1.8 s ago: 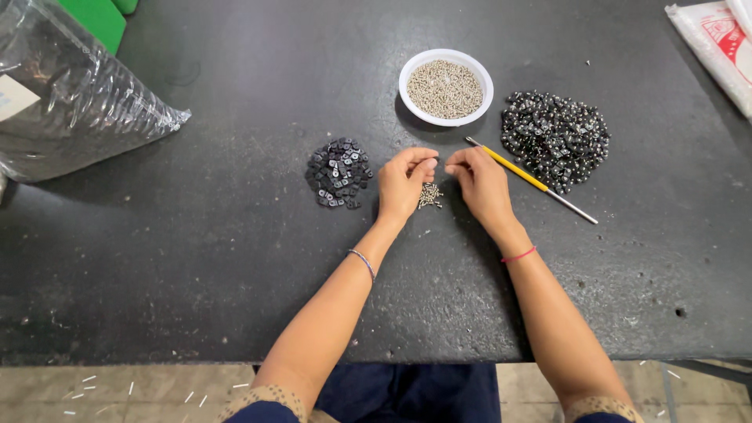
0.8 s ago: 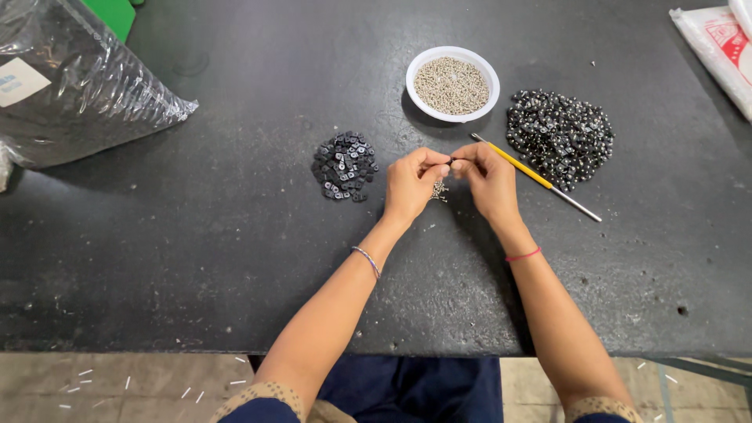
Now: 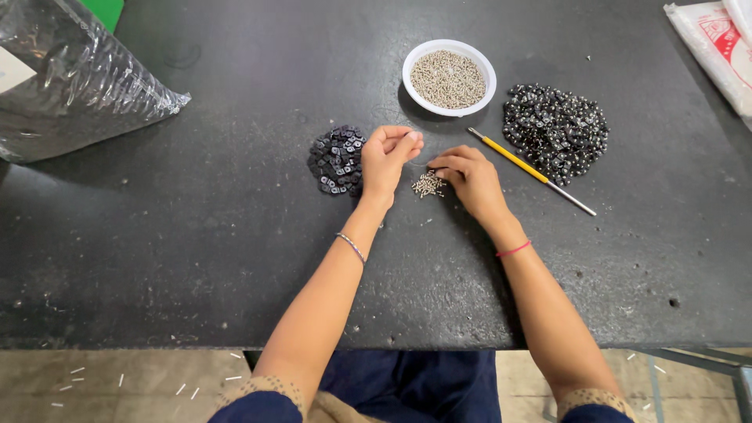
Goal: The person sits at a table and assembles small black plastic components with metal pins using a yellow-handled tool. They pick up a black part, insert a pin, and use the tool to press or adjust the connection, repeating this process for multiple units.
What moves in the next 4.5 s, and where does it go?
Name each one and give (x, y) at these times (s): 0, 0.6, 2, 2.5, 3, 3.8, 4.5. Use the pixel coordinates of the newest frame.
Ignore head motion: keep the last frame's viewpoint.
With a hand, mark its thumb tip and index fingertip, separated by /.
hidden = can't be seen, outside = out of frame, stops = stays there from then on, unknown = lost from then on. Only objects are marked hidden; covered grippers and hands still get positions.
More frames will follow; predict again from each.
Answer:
small black plastic component: (414, 135) (429, 143) (444, 162) (479, 137) hidden hidden hidden
left hand: (413, 135)/(412, 131) (428, 149)/(426, 140) (441, 167)/(438, 163) (424, 158)/(423, 143) (371, 129)/(371, 123) (353, 130)/(352, 124) (379, 174)/(372, 164)
right hand: (439, 173)/(434, 163) (441, 159)/(444, 154) (455, 163)/(450, 158) (492, 143)/(491, 136) (524, 147)/(526, 139) (487, 164)/(494, 158) (450, 172)/(447, 164)

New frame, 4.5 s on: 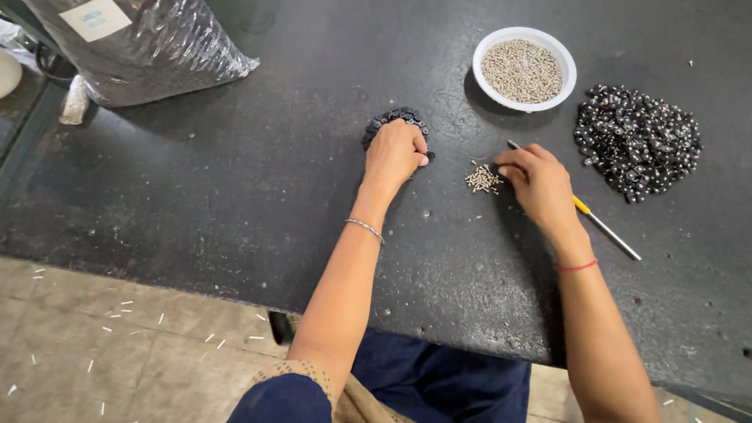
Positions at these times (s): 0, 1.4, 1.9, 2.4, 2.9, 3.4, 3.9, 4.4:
small black plastic component: (430, 155) (478, 151) (487, 156) (492, 154) (491, 157) (495, 159) (481, 137) (480, 136)
left hand: (425, 161)/(419, 149) (477, 154)/(478, 140) (483, 163)/(480, 154) (484, 159)/(482, 151) (485, 161)/(486, 154) (486, 161)/(488, 156) (473, 137)/(475, 134) (476, 136)/(486, 134)
right hand: (503, 169)/(501, 159) (497, 162)/(498, 160) (512, 150)/(513, 144) (502, 156)/(507, 151) (496, 159)/(504, 152) (497, 162)/(503, 155) (496, 166)/(495, 155) (486, 169)/(493, 164)

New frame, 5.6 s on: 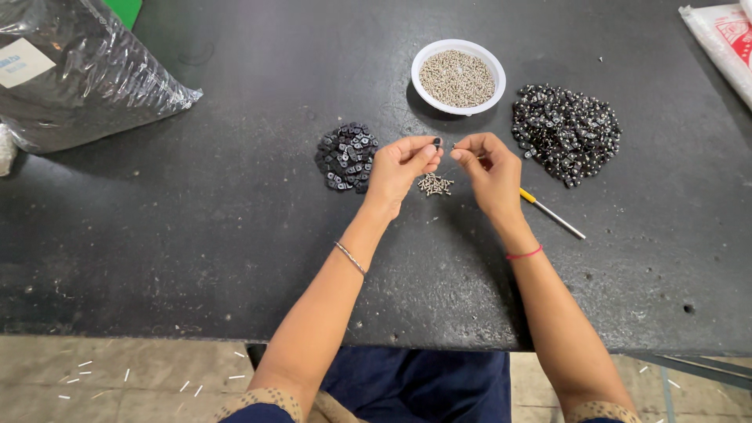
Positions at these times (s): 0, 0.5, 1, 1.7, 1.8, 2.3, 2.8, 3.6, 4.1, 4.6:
yellow-handled metal tool: (524, 194) (524, 194) (524, 194) (524, 194) (521, 195) (505, 187) (491, 182) (492, 181) stops
small black plastic component: (437, 142) (448, 149) (450, 158) (439, 144) (427, 138) (414, 138) (414, 139) (416, 144) stops
left hand: (432, 149)/(438, 142) (439, 155)/(441, 151) (442, 163)/(442, 160) (439, 152)/(439, 142) (427, 146)/(427, 138) (411, 138)/(417, 133) (411, 139)/(418, 134) (415, 146)/(420, 139) stops
right hand: (455, 152)/(461, 150) (453, 152)/(459, 150) (453, 160)/(455, 152) (465, 158)/(466, 153) (475, 161)/(480, 156) (469, 153)/(472, 147) (451, 164)/(453, 154) (454, 167)/(455, 157) (454, 167)/(463, 160) (458, 166)/(465, 160)

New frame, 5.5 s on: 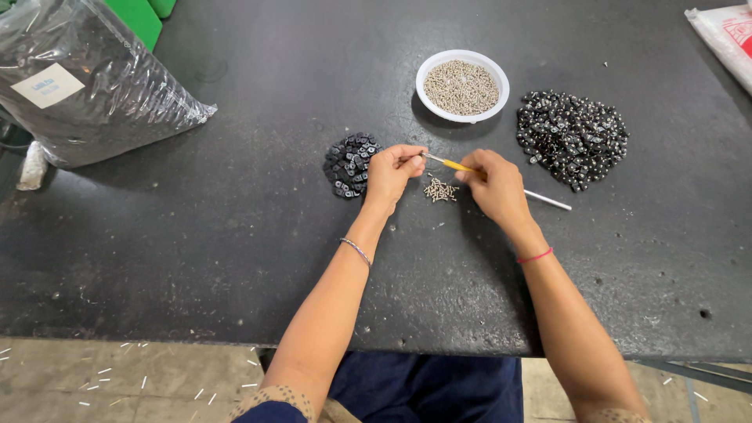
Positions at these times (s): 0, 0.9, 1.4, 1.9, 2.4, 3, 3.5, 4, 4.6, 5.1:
yellow-handled metal tool: (497, 181) (495, 180) (497, 181) (497, 181) (508, 185) stops
small black plastic component: (422, 154) (422, 152) (423, 153) (423, 153) (421, 149) (443, 168) hidden hidden hidden hidden
left hand: (422, 156)/(426, 146) (421, 155)/(425, 145) (422, 155)/(426, 146) (422, 156)/(427, 146) (418, 152)/(425, 145) (437, 169)/(439, 153) (365, 135)/(364, 127) (350, 137)/(347, 132) (377, 163)/(367, 158) (373, 155)/(368, 154)
right hand: (460, 173)/(467, 167) (469, 168)/(464, 166) (464, 167)/(467, 166) (462, 168)/(467, 165) (474, 161)/(475, 161) (453, 166)/(453, 160) (618, 129)/(613, 134) (568, 151)/(558, 160) (470, 182)/(467, 172) (460, 194)/(457, 183)

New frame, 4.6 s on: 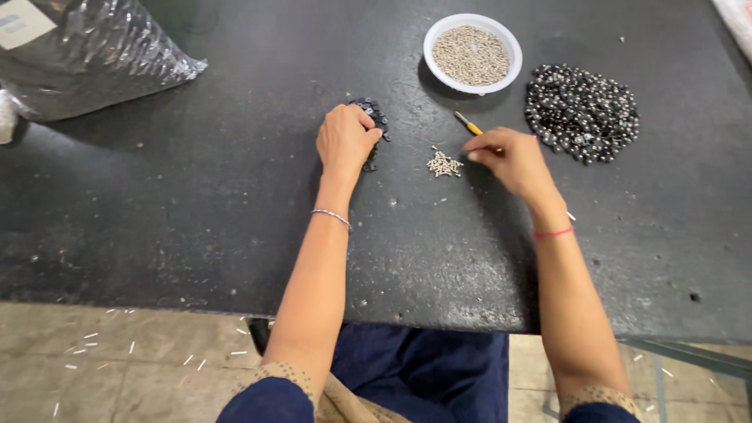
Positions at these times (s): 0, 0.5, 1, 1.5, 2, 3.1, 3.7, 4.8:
small black plastic component: hidden hidden (438, 135) (451, 141) (459, 140) (439, 110) (437, 119) (458, 131)
left hand: (378, 132)/(368, 127) (375, 123)/(370, 122) (435, 141)/(435, 128) (446, 146)/(445, 139) (454, 146)/(453, 140) (435, 116)/(442, 108) (437, 123)/(440, 119) (452, 135)/(449, 133)
right hand: (474, 156)/(472, 146) (463, 168)/(460, 157) (463, 157)/(464, 149) (461, 145)/(464, 138) (467, 141)/(465, 132) (460, 167)/(457, 156) (462, 149)/(465, 142) (464, 136)/(471, 132)

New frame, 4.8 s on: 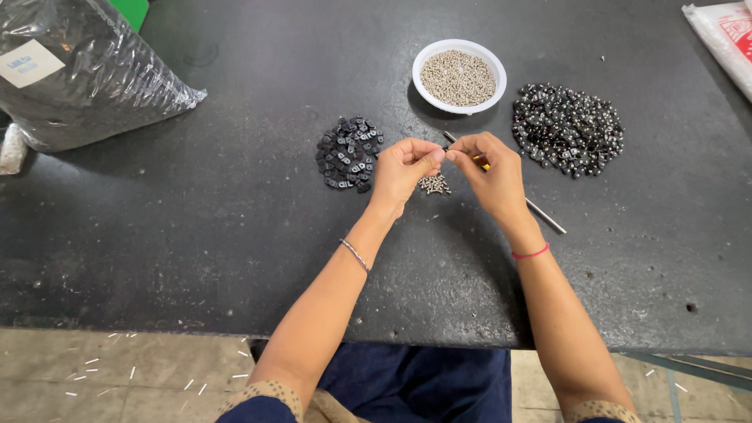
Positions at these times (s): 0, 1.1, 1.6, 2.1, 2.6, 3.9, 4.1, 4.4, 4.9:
yellow-handled metal tool: (503, 182) (503, 182) (503, 182) (503, 182) (498, 178) (488, 171) (484, 173) (479, 173) (476, 179)
small black plastic component: (445, 149) (448, 159) (447, 158) (445, 156) (426, 132) (407, 142) (407, 146) (404, 146) (402, 151)
left hand: (440, 153)/(438, 151) (450, 165)/(445, 162) (444, 163)/(448, 150) (444, 159)/(448, 147) (423, 135)/(422, 129) (406, 137)/(409, 138) (406, 141)/(409, 139) (404, 144)/(405, 141) (401, 148)/(402, 144)
right hand: (451, 154)/(457, 149) (454, 158)/(455, 156) (450, 156)/(450, 158) (447, 152)/(448, 155) (476, 167)/(490, 158) (451, 166)/(451, 153) (449, 168)/(450, 156) (445, 170)/(447, 158) (444, 166)/(441, 163)

